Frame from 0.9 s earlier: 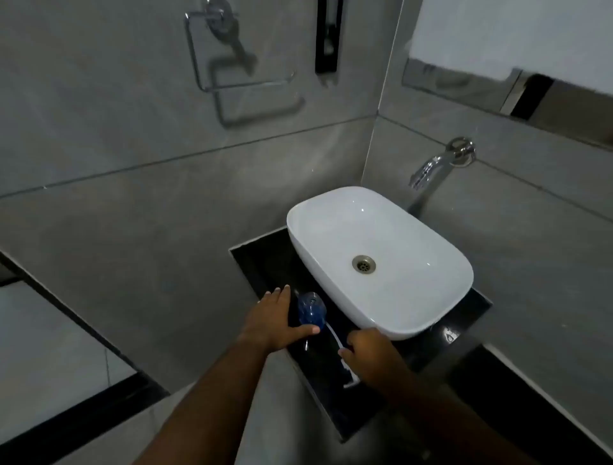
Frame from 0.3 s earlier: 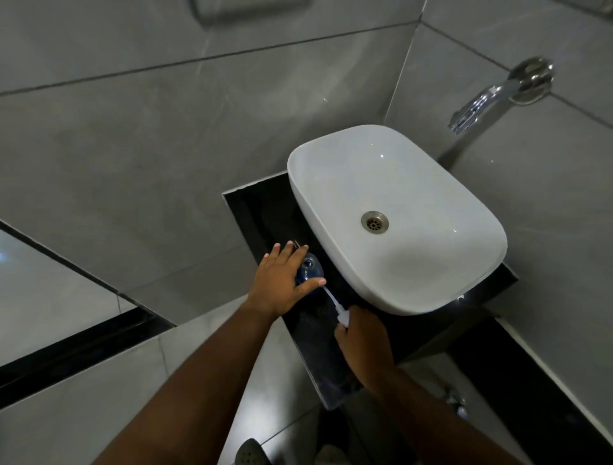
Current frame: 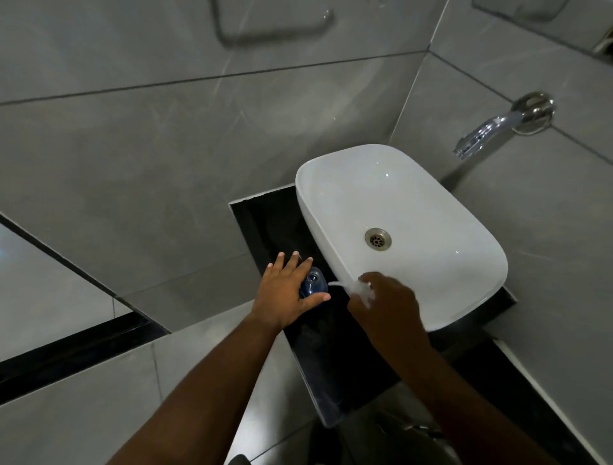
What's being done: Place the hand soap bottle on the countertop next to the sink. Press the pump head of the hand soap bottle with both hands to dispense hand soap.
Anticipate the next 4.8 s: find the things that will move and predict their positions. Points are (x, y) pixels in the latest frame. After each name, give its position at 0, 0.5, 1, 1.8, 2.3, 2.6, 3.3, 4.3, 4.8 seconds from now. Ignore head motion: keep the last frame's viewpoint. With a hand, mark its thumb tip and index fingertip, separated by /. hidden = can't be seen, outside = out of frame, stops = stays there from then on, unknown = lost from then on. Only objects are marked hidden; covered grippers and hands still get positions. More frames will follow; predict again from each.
white soap pump head with tube: (358, 289) (335, 260) (318, 271) (314, 272) (314, 274) (314, 274) (314, 272) (315, 274) (313, 278)
left hand: (327, 294)/(309, 257) (326, 294)/(307, 248) stops
right hand: (352, 291)/(359, 280) (326, 264)/(328, 250) (309, 271)/(317, 264) (301, 276)/(312, 264) (307, 275)/(313, 263) (307, 277)/(312, 259) (306, 276)/(313, 262) (312, 278)/(312, 264) (309, 280)/(311, 273)

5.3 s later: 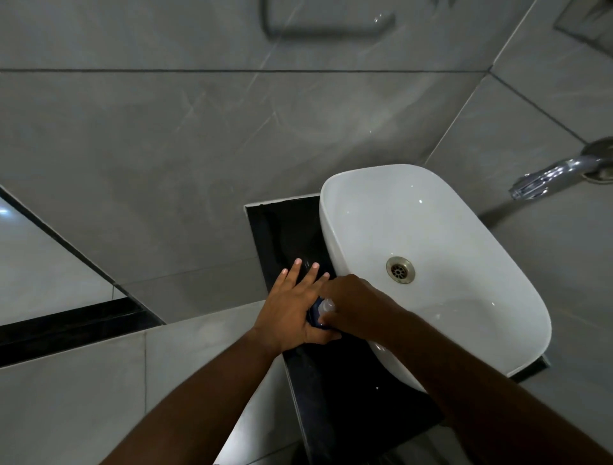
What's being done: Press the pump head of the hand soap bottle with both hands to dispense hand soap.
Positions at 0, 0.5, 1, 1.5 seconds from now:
right hand: (322, 310)/(327, 305) (321, 326)/(321, 290) (328, 313)/(326, 295) (326, 309)/(323, 289)

